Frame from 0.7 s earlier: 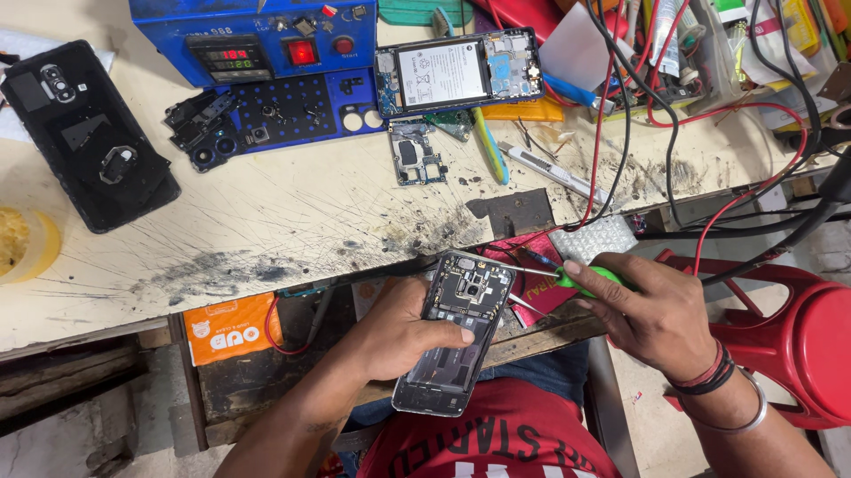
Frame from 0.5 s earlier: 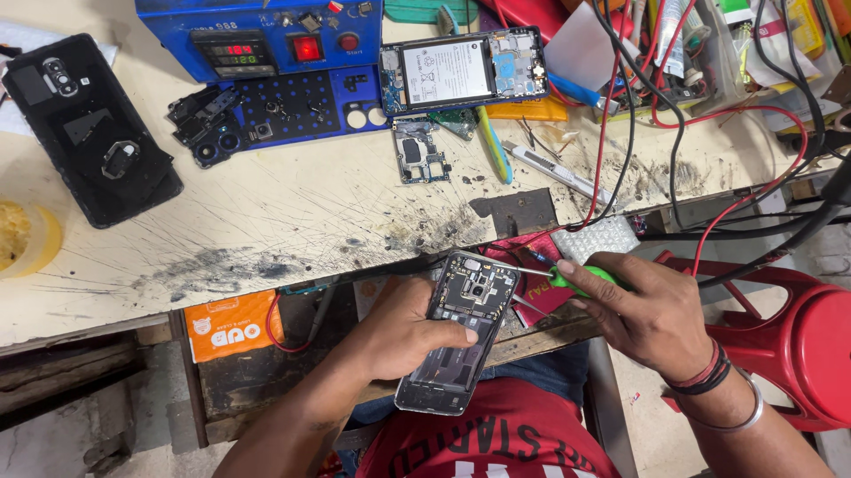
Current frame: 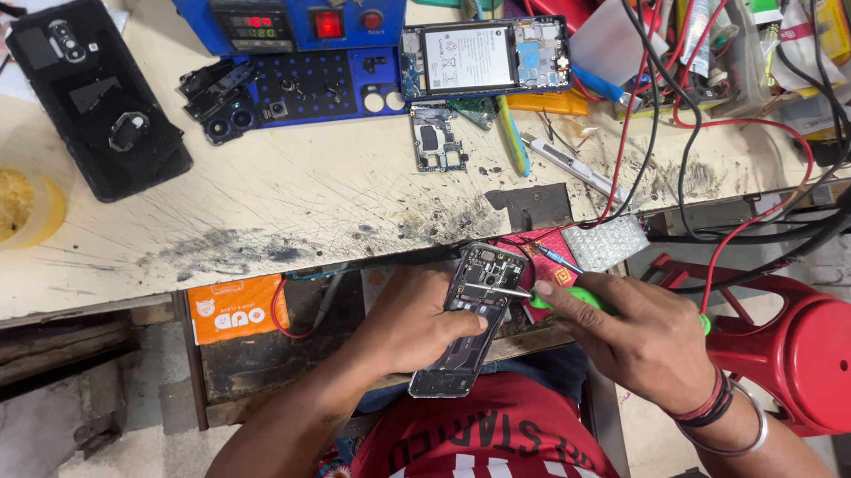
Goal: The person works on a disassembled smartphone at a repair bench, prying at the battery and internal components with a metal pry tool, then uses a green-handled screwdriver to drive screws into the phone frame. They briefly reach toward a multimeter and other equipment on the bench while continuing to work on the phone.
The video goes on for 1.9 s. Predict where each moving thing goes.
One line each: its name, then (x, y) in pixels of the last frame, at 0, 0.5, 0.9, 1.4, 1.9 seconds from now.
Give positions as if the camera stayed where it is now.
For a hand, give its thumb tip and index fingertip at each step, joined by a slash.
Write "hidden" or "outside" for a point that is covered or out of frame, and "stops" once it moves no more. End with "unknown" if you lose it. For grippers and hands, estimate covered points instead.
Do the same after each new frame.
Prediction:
green-handled screwdriver: (581, 299) (578, 294) (580, 287) (578, 281) (579, 279)
right hand: (567, 323)/(540, 284) (567, 320)/(544, 274) (562, 309)/(545, 265) (565, 305)/(549, 260) (568, 307)/(550, 261)

